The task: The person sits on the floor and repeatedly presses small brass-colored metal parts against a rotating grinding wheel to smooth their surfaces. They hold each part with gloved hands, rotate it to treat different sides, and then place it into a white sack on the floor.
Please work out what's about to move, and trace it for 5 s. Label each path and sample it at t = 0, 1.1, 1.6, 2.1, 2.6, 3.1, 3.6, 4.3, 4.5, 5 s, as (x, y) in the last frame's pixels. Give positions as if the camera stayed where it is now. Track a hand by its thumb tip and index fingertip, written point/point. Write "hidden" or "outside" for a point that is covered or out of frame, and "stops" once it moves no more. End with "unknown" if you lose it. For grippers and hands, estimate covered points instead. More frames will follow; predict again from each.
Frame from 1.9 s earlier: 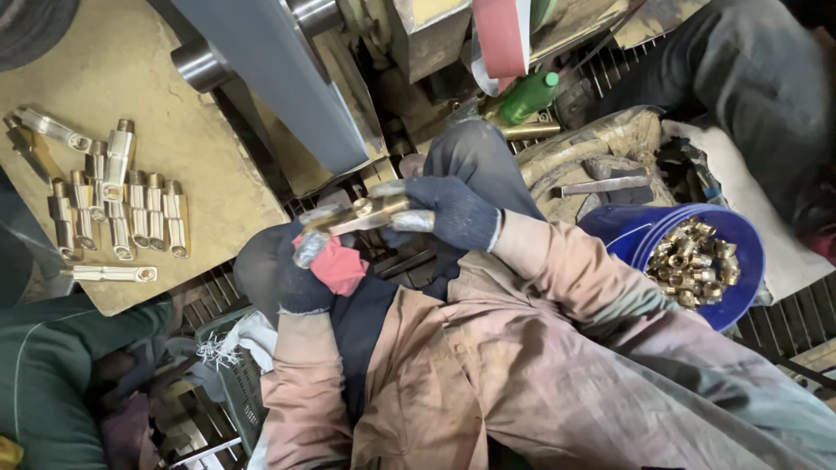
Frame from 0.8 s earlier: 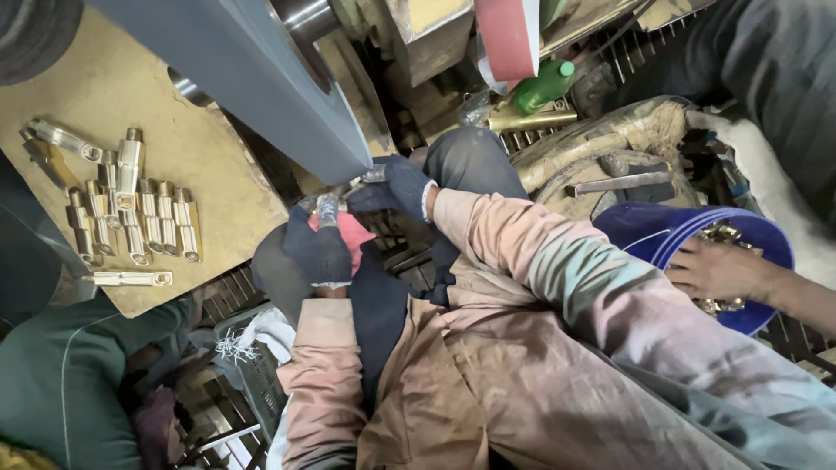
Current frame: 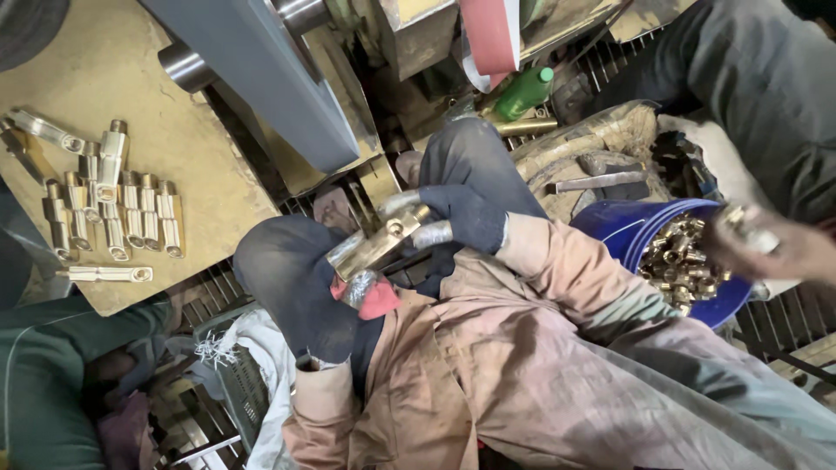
brass tap body: (383, 242) (352, 174) (349, 173) (390, 211) (380, 171) (363, 173) (372, 170) (371, 168) (363, 170) (369, 167)
pink cloth: (374, 298) (348, 230) (348, 226) (367, 258) (367, 218) (358, 215) (368, 214) (367, 214) (359, 215) (366, 215)
left hand: (345, 266)/(331, 251) (332, 196)/(332, 193) (331, 190)/(339, 188) (349, 215)/(368, 225) (348, 177)/(359, 176) (343, 181)/(352, 177) (356, 183)/(365, 178) (359, 182)/(367, 175) (352, 185)/(360, 176) (360, 184)/(367, 173)
right hand: (415, 244)/(389, 210) (378, 158)/(372, 149) (374, 154)/(372, 148) (417, 234)/(403, 192) (401, 186)/(399, 153) (374, 170)/(373, 143) (388, 168)/(388, 141) (387, 160)/(392, 142) (377, 162)/(382, 152) (384, 158)/(390, 147)

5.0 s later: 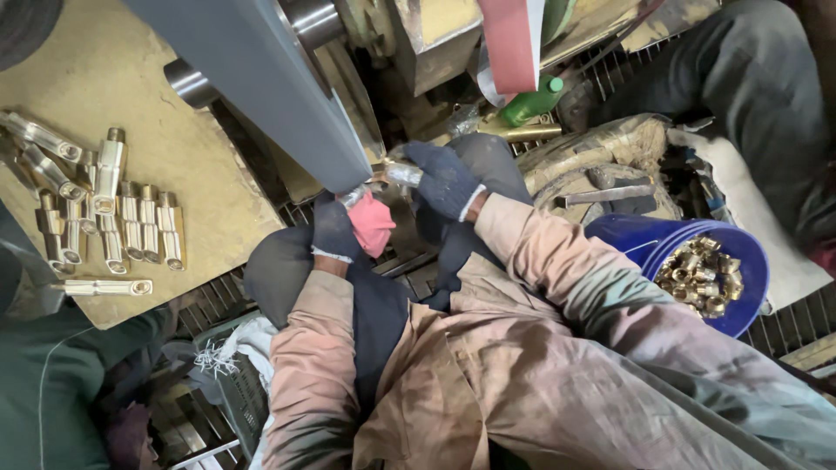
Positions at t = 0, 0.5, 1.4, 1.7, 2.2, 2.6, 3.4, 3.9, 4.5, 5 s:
brass tap body: (376, 178) (386, 170) (410, 227) (425, 257) (412, 253) (367, 189) (374, 209) (371, 203) (368, 207) (384, 256)
pink cloth: (371, 225) (380, 223) (382, 267) (389, 292) (382, 296) (358, 254) (364, 248) (362, 241) (361, 239) (371, 280)
left hand: (365, 193)/(373, 182) (376, 193)/(383, 180) (376, 234)/(384, 215) (387, 266)/(393, 240) (378, 274)/(376, 249) (340, 214)/(343, 202) (348, 214)/(350, 205) (353, 204)/(353, 191) (345, 189)/(351, 188) (393, 276)/(380, 250)
right hand: (394, 171)/(399, 159) (413, 174)/(414, 163) (446, 257)/(433, 214) (455, 283)/(439, 237) (447, 272)/(429, 231) (392, 186)/(385, 165) (405, 241)/(399, 214) (380, 240)/(381, 217) (380, 234)/(376, 217) (397, 278)/(388, 257)

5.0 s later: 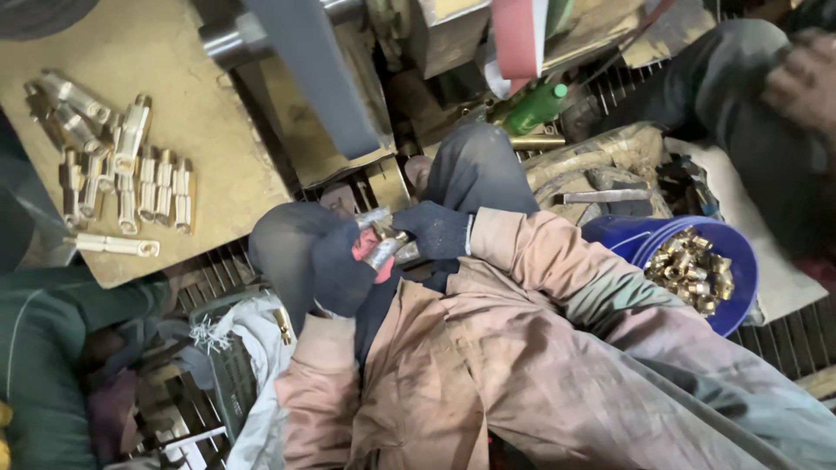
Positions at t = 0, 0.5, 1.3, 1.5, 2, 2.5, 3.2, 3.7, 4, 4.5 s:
brass tap body: (385, 235) (308, 287) (325, 361) (333, 362) (335, 361) hidden hidden hidden hidden hidden
brass tap body: (184, 196) (184, 196) (184, 196) (184, 196) (184, 196) (184, 196) (197, 179) (217, 202) (202, 242) (370, 239)
pink cloth: (371, 253) (298, 319) (344, 366) (352, 368) (340, 374) (255, 315) (205, 197) (229, 227) (256, 289) (375, 282)
left hand: (392, 251)/(382, 225) (323, 309)/(295, 289) (330, 363)/(324, 367) (353, 359)/(340, 371) (344, 372)/(336, 374) (235, 290)/(227, 280) (200, 190)/(198, 188) (218, 222)/(212, 206) (221, 262)/(209, 247) (374, 258)/(369, 239)
right hand: (396, 260)/(389, 239) (402, 239)/(389, 218) (412, 234)/(401, 218) (412, 233)/(400, 216) (411, 229)/(405, 214) (405, 226)/(401, 212) (400, 228)/(399, 218) (402, 223)/(398, 213) (400, 223)/(391, 209) (403, 266)/(381, 233)

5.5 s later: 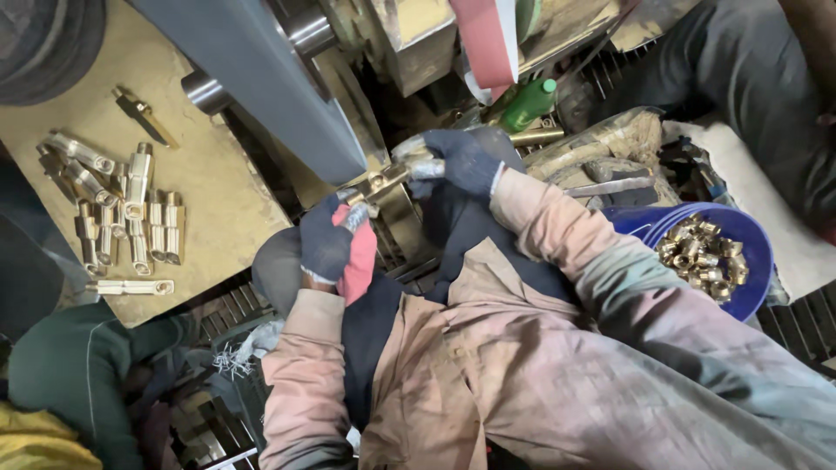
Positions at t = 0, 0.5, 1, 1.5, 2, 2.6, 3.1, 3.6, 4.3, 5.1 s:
brass tap body: (381, 180) (380, 178) (383, 171) (382, 178) (381, 178) (374, 182) (387, 219) (352, 191) (347, 198) (410, 239)
pink cloth: (358, 258) (363, 245) (367, 241) (368, 250) (371, 241) (374, 230) (367, 268) (346, 243) (357, 248) (373, 288)
left hand: (357, 208)/(352, 206) (357, 197)/(358, 199) (355, 193)/(356, 193) (356, 205)/(352, 198) (357, 190)/(358, 190) (365, 190)/(373, 188) (348, 227)/(362, 225) (316, 199)/(329, 205) (332, 206)/(341, 202) (363, 267)/(371, 258)
right hand: (413, 169)/(398, 155) (403, 153)/(396, 147) (401, 147)/(398, 149) (411, 165)/(401, 148) (407, 154)/(400, 150) (385, 174)/(397, 151) (403, 228)/(399, 194) (381, 180)/(375, 170) (377, 168)/(358, 167) (407, 219)/(396, 237)

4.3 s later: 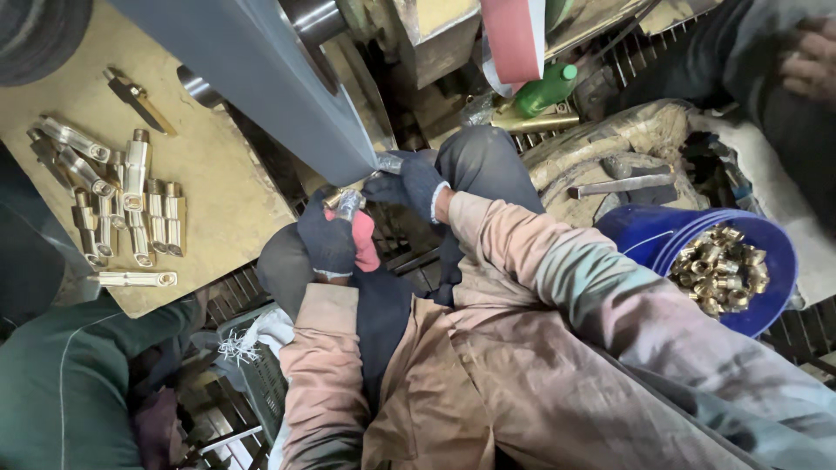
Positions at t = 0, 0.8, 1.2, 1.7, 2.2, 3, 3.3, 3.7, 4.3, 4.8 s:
brass tap body: (353, 188) (419, 236) (421, 264) (408, 247) (376, 173) (375, 175) (375, 174) (385, 215) (344, 194) (346, 193)
pink cloth: (363, 242) (380, 287) (384, 301) (383, 297) (364, 239) (373, 219) (379, 221) (357, 263) (340, 250) (353, 250)
left hand: (338, 199)/(347, 194) (370, 267)/(378, 256) (370, 274)/(389, 274) (360, 264)/(368, 251) (334, 195)/(342, 189) (357, 183)/(368, 182) (364, 181)/(376, 182) (349, 230)/(364, 234) (298, 214)/(314, 211) (345, 218)/(356, 223)
right hand: (385, 158)/(365, 157) (416, 216)/(404, 234) (442, 250)/(428, 269) (443, 257)/(414, 226) (401, 167)/(386, 151) (387, 184)/(390, 153) (382, 188)/(392, 157) (411, 232)/(391, 193) (374, 177)/(368, 185) (366, 175)/(353, 174)

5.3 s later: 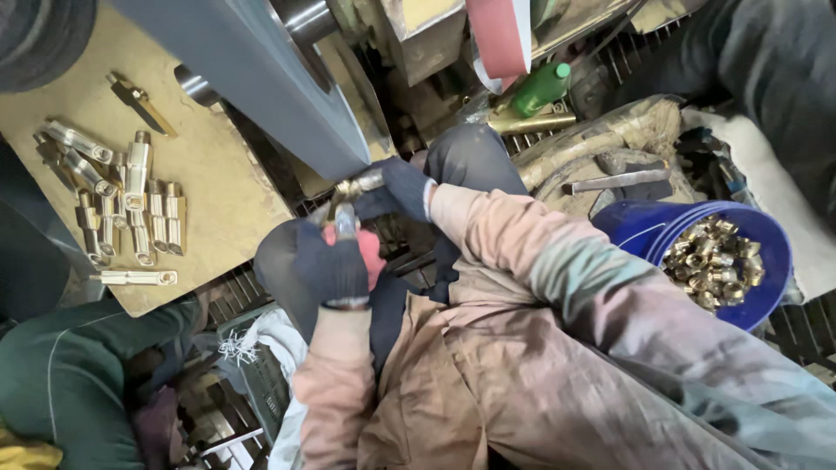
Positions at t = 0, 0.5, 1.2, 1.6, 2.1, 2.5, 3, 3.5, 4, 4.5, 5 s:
brass tap body: (345, 192) (401, 251) (374, 192) (364, 180) (364, 173) (395, 228) (402, 261) (405, 252) (396, 173) stops
pink cloth: (367, 255) (389, 310) (364, 260) (364, 236) (364, 232) (381, 286) (386, 309) (386, 304) (383, 235) (382, 230) (380, 222)
left hand: (352, 222)/(360, 225) (351, 281)/(361, 284) (339, 219)/(345, 222) (338, 200)/(342, 201) (336, 186)/(350, 190) (347, 249)/(362, 244) (345, 280)/(363, 254) (363, 276)/(369, 256) (370, 189)/(381, 185) (365, 185)/(375, 182) (372, 188)/(382, 185)
right hand: (360, 181)/(345, 184) (433, 258)/(402, 219) (399, 194)/(383, 172) (389, 165)/(381, 156) (387, 156)/(388, 160) (428, 226)/(408, 201) (438, 264)/(410, 226) (439, 264)/(411, 229) (419, 187)/(418, 162) (399, 176)/(399, 152) (405, 174)/(403, 152)

